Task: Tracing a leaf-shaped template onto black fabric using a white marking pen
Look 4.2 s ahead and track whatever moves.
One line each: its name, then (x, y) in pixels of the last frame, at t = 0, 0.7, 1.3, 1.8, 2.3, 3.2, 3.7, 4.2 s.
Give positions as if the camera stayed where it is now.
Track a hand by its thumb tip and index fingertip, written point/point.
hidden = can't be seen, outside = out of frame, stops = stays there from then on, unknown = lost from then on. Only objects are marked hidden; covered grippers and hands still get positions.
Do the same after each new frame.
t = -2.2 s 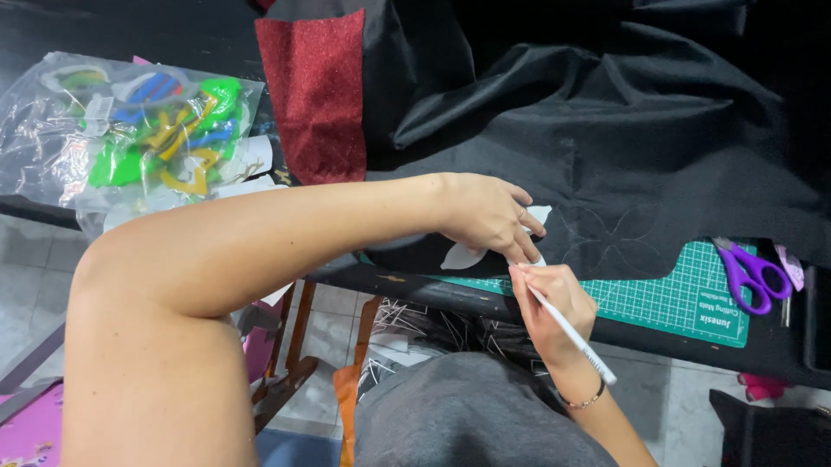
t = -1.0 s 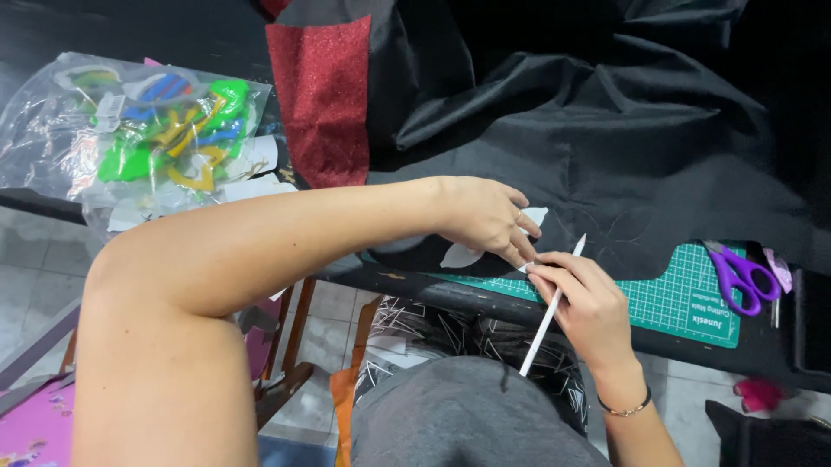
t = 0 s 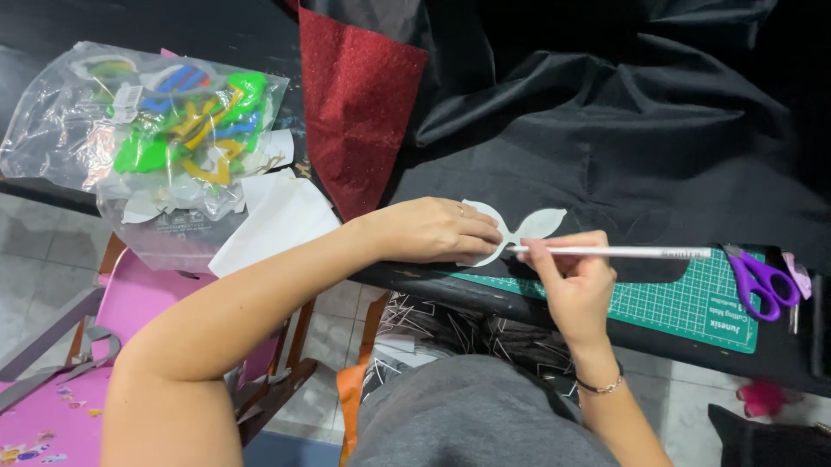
white marking pencil: (610, 252) (583, 274) (573, 276) (556, 270) (541, 272) (543, 267) (610, 213) (548, 206)
left hand: (480, 265)/(493, 251) (480, 263)/(491, 250) (478, 263)/(489, 252) (478, 261)/(488, 253) (478, 261)/(492, 252) (481, 263)/(494, 254) (482, 266)/(489, 257) (509, 304)/(496, 258)
right hand: (530, 243)/(549, 243) (517, 249)/(533, 257) (504, 258)/(521, 264) (485, 260)/(503, 264) (474, 262)/(489, 265) (468, 262)/(488, 264) (534, 214)/(555, 208) (487, 237)/(501, 230)

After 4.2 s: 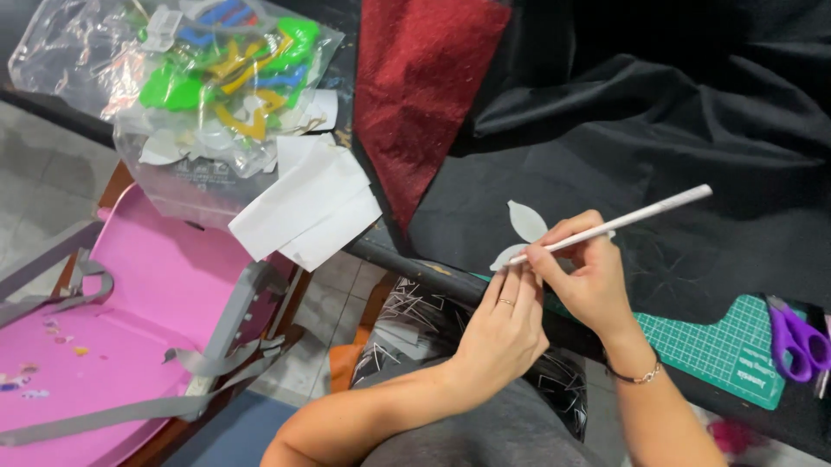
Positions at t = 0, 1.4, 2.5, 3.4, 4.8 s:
white marking pencil: (608, 227) (587, 224) (604, 214) (597, 226) (638, 221)
right hand: (532, 248)/(549, 243) (514, 245)/(536, 246) (528, 231)/(552, 230) (520, 241)/(541, 240) (556, 228)/(572, 236)

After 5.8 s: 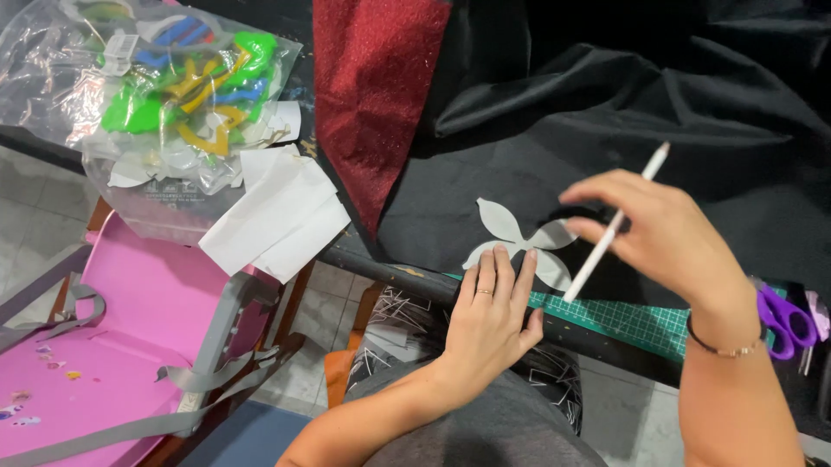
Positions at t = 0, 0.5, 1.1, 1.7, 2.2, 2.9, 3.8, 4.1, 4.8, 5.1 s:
white marking pencil: (615, 223) (594, 276) (594, 277) (510, 215) (592, 267) (572, 249) (593, 242) (624, 205) (617, 230) (610, 236)
left hand: (538, 309)/(531, 252) (542, 314)/(533, 254) (543, 320)/(535, 259) (540, 323)/(533, 266) (533, 320)/(530, 273) (525, 307)/(529, 260) (520, 309)/(511, 287) (520, 306)/(512, 280) stops
right hand: (569, 232)/(565, 197) (560, 279)/(544, 250) (560, 279)/(544, 248) (480, 216)/(470, 200) (550, 289)/(531, 270) (529, 245)/(522, 251) (546, 228)/(531, 225) (556, 218)/(562, 206) (545, 234)/(571, 232) (537, 234)/(564, 235)

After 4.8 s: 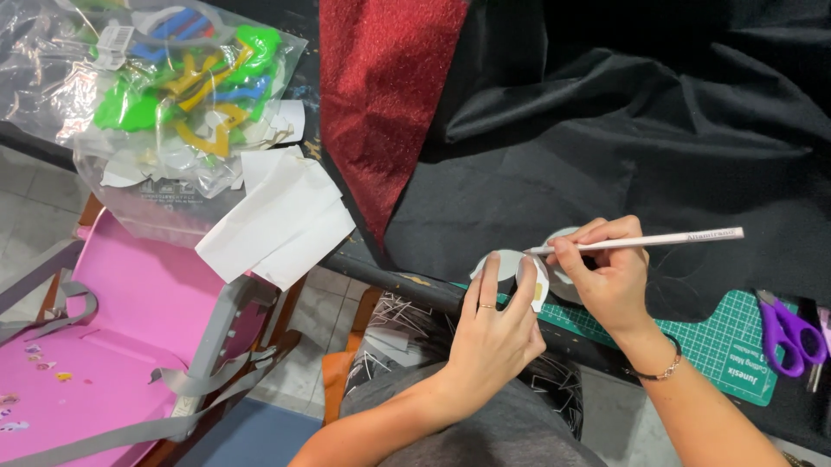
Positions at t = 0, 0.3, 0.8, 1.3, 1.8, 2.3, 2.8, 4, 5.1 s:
white marking pencil: (634, 241) (626, 247) (622, 250) (608, 247) (624, 284) (585, 271) (578, 273) (645, 266) (616, 272)
left hand: (529, 315)/(524, 286) (530, 317)/(524, 282) (531, 316)/(525, 285) (531, 316)/(526, 284) (530, 315)/(546, 268) (525, 310)/(543, 265) (540, 321)/(547, 264) (562, 319)/(549, 262) (552, 317)/(542, 255)
right hand: (557, 242)/(586, 241) (549, 242)/(578, 244) (546, 244)/(574, 247) (535, 249)/(556, 246) (592, 262)/(571, 276) (560, 250)/(535, 251) (553, 253)/(531, 253) (564, 249)/(588, 255) (539, 233)/(560, 248)

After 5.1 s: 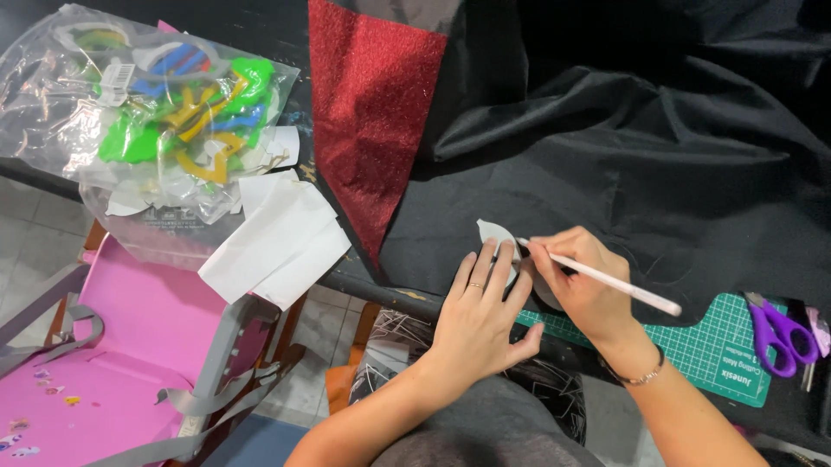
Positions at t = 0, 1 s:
white marking pencil: (600, 276) (573, 238)
right hand: (525, 240)/(545, 254) (504, 224)/(521, 232)

